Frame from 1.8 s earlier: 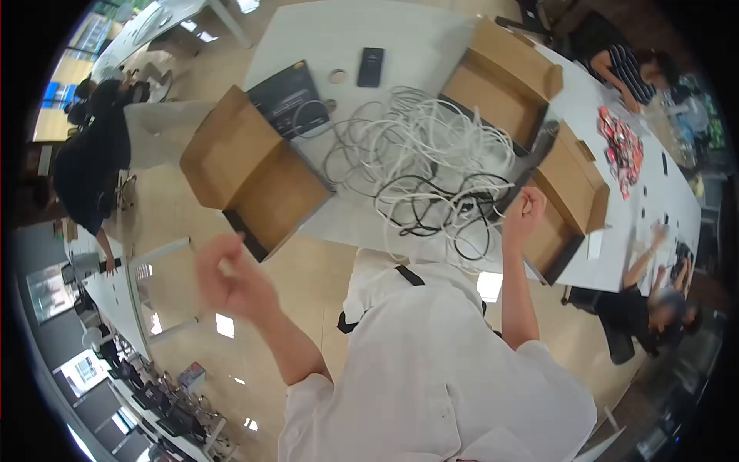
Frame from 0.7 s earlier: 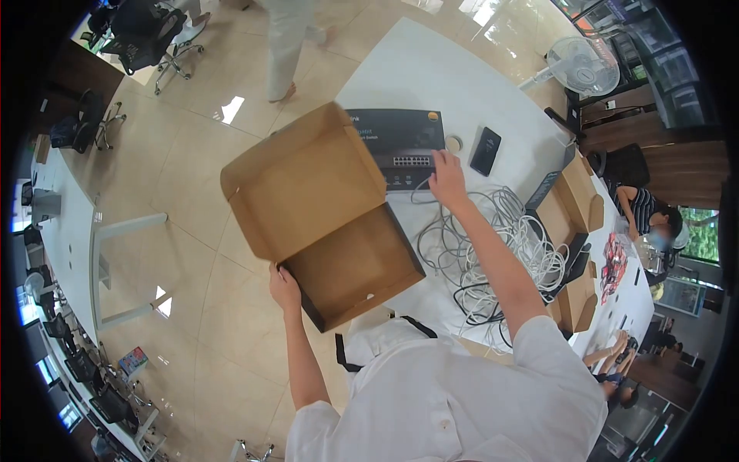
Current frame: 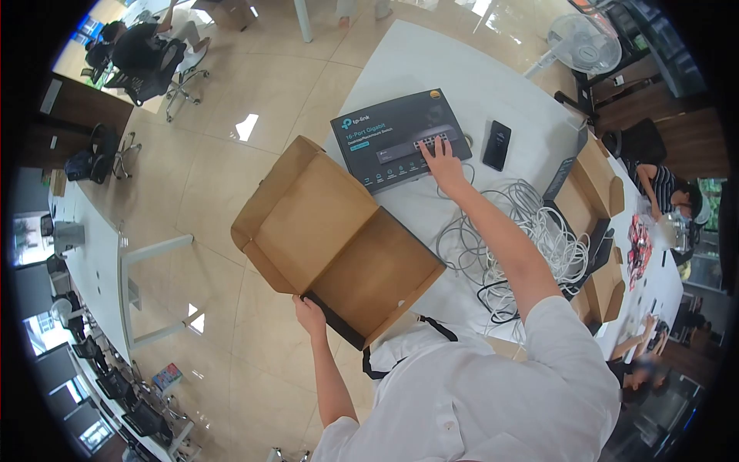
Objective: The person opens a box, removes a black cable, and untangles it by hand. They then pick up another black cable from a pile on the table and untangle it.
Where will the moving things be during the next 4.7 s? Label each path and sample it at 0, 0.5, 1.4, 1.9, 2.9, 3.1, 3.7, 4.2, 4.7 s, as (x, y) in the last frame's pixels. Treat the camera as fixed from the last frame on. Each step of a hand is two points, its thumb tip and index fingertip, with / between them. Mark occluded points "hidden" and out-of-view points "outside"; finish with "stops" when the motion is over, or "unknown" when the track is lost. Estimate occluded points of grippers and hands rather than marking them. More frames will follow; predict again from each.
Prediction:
empty open cardboard box: (337, 246) (332, 225) (349, 211) stops
dark TP-Link switch box: (401, 140) (409, 126) (440, 119) (436, 120) (432, 122) (429, 126) (437, 104) (447, 84) (434, 90)
left hand: (305, 299)/(297, 292) (297, 272)/(289, 266) (306, 239)/(287, 228) (437, 141)/(438, 140) (424, 147)/(423, 141) (406, 139)/(422, 135) (430, 133)/(424, 146) (445, 117)/(441, 127) (438, 131)/(436, 135)
right hand: (431, 172)/(421, 144) (442, 152)/(432, 124) (465, 124)/(469, 114) (462, 128)/(465, 114) (474, 158)/(469, 116) (472, 163)/(466, 133) (509, 58)/(505, 54) (501, 51)/(511, 28) (487, 130)/(499, 115)

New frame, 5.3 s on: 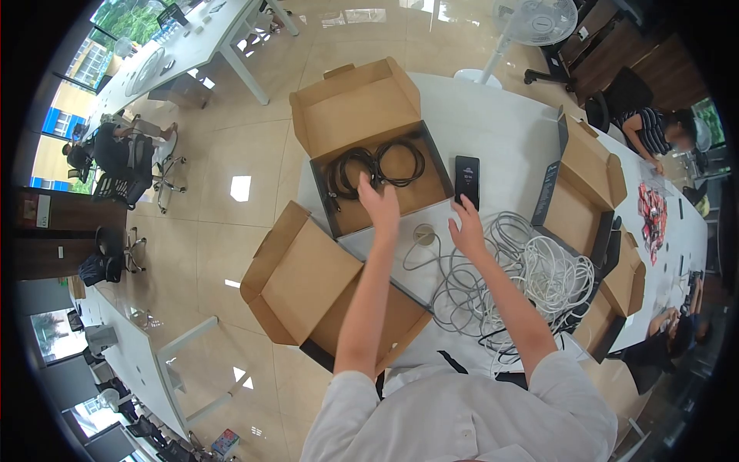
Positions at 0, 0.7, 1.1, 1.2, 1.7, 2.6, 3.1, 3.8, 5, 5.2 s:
black power cable: (352, 173) (348, 198) (485, 323) (506, 343) (548, 368) (581, 364) (570, 351) (559, 352) (586, 342) (592, 317)
left hand: (389, 186)/(360, 173) (333, 216)/(346, 206) (467, 363)/(480, 337) (496, 382)/(506, 360) (541, 396)/(546, 391) (599, 390)/(598, 393) (590, 390)/(595, 377) (581, 388)/(581, 387) (546, 356)/(542, 352) (574, 368)/(569, 369)
right hand: (451, 222)/(452, 205) (449, 312)/(445, 304) (530, 350)/(520, 315) (533, 374)/(549, 331) (597, 392)/(606, 368) (610, 366)/(595, 360) (607, 368)/(592, 370) (603, 367)/(595, 366) (671, 392)/(674, 388) (672, 381)/(675, 375)

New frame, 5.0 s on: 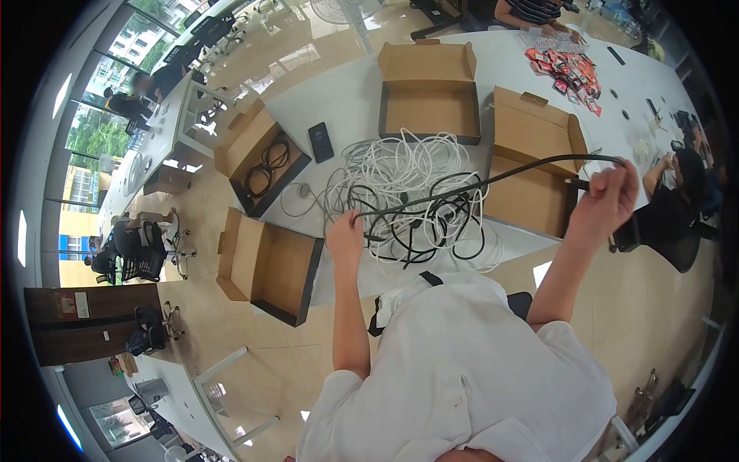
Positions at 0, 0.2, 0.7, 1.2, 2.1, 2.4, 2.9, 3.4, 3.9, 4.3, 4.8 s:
black power cable: (445, 194) (404, 161) (376, 200) (381, 196) (381, 196) (381, 196) hidden hidden hidden hidden hidden
black power cable: (259, 180) (259, 180) (259, 180) (259, 180) (252, 176) (224, 177) (307, 217) (343, 205) (345, 216) (369, 217) (309, 204)
left hand: (358, 214)/(356, 213) (341, 198)/(362, 208) (356, 213)/(349, 211) (288, 221)/(288, 220) (258, 182)/(253, 178) (201, 183)/(205, 180) (253, 208)/(266, 200) (302, 214)/(312, 202) (294, 204)/(348, 197) (362, 244)/(375, 220) (205, 236)/(209, 213)
right hand: (622, 169)/(624, 159) (603, 151)/(601, 139) (455, 154)/(457, 137) (391, 181)/(388, 172) (317, 207)/(313, 200) (316, 221)/(312, 213) (347, 197)/(332, 208) (428, 181)/(415, 186) (399, 214)/(399, 213) (379, 206)/(376, 195) (422, 178)/(419, 172)

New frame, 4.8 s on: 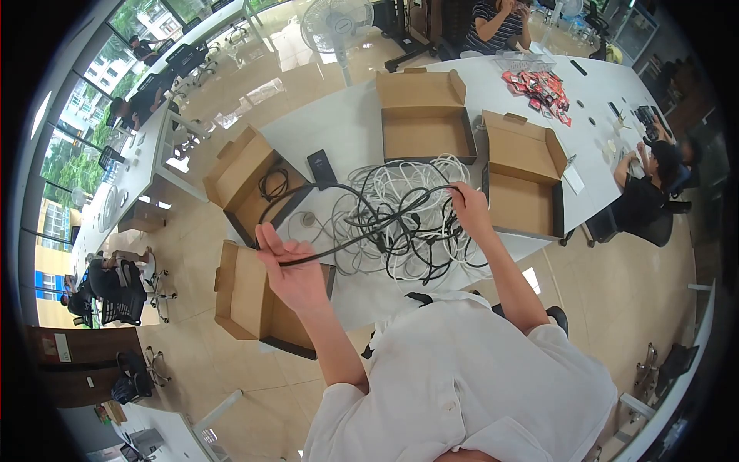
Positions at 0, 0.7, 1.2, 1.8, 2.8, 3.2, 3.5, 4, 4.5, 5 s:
black power cable: (352, 223) (405, 228) (433, 211) (421, 221) (412, 203) (412, 203) hidden hidden hidden hidden
black power cable: (274, 184) (274, 184) (274, 184) (274, 184) (275, 183) (264, 190) (257, 204) (392, 212) (423, 232) (444, 238)
left hand: (255, 258)/(258, 231) (275, 237)/(285, 237) (391, 238)/(391, 233) (351, 250)/(353, 243) (286, 198)/(281, 188) (259, 180)/(255, 183) (235, 210)/(248, 217) (386, 202)/(393, 203) (431, 228)/(434, 232) (412, 244)/(425, 239)
right hand: (456, 193)/(451, 187) (486, 172)/(470, 176) (494, 164)/(474, 163) (455, 225)/(456, 203) (375, 255)/(367, 225) (375, 250)/(368, 224) (367, 258)/(363, 236) (440, 273)/(443, 263) (538, 224)/(536, 213) (481, 256)/(481, 232)

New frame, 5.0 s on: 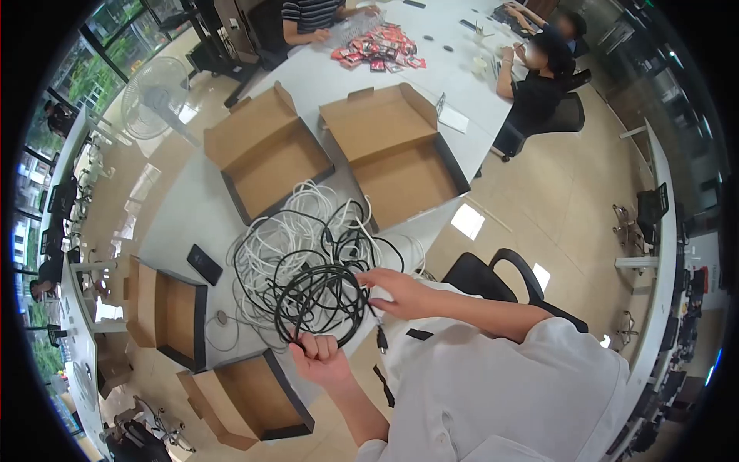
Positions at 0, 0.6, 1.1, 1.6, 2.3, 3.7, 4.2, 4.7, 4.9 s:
black power cable: (323, 307) (395, 237) (377, 239) (437, 274) (495, 302) (421, 361) (379, 375) (321, 369) (316, 361)
left hand: (288, 347)/(297, 335) (403, 267)/(394, 266) (383, 279)/(373, 288) (418, 298)/(411, 302) (346, 359)/(345, 349) (340, 353)/(336, 349) (353, 369)/(365, 362) (346, 382)/(333, 358) (333, 373)/(336, 364)
right hand: (372, 304)/(358, 278) (405, 225)/(404, 206) (392, 250)/(382, 221) (436, 271)/(428, 255) (467, 275)/(461, 268) (394, 327)/(385, 322) (364, 337)/(357, 330) (330, 349)/(321, 341) (330, 353)/(318, 348)

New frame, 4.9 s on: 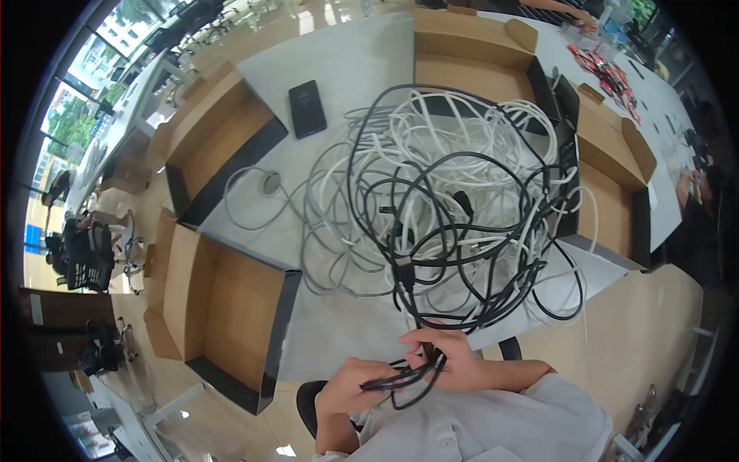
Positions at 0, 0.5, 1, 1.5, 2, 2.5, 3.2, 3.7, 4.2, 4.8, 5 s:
black power cable: (410, 374) (465, 412) (424, 429) (420, 429) (322, 439) (258, 395) (516, 138) (487, 104) (507, 109) (498, 148) (491, 152)
left hand: (380, 388)/(400, 380) (438, 410)/(445, 406) (391, 449)/(388, 448) (377, 452)/(378, 454) (281, 456)/(265, 459) (207, 412)/(169, 378) (410, 124)/(437, 62) (433, 96)/(442, 81) (442, 95)/(469, 95) (473, 167)/(463, 147) (487, 189)/(473, 159)
right hand: (410, 359)/(404, 339) (471, 411)/(475, 380) (518, 353)/(511, 346) (521, 327)/(515, 325) (522, 329)/(509, 327) (519, 389)/(503, 378) (595, 201)/(549, 139) (560, 104)/(520, 107) (574, 94)/(548, 86) (586, 136)/(575, 121) (572, 148)/(567, 134)

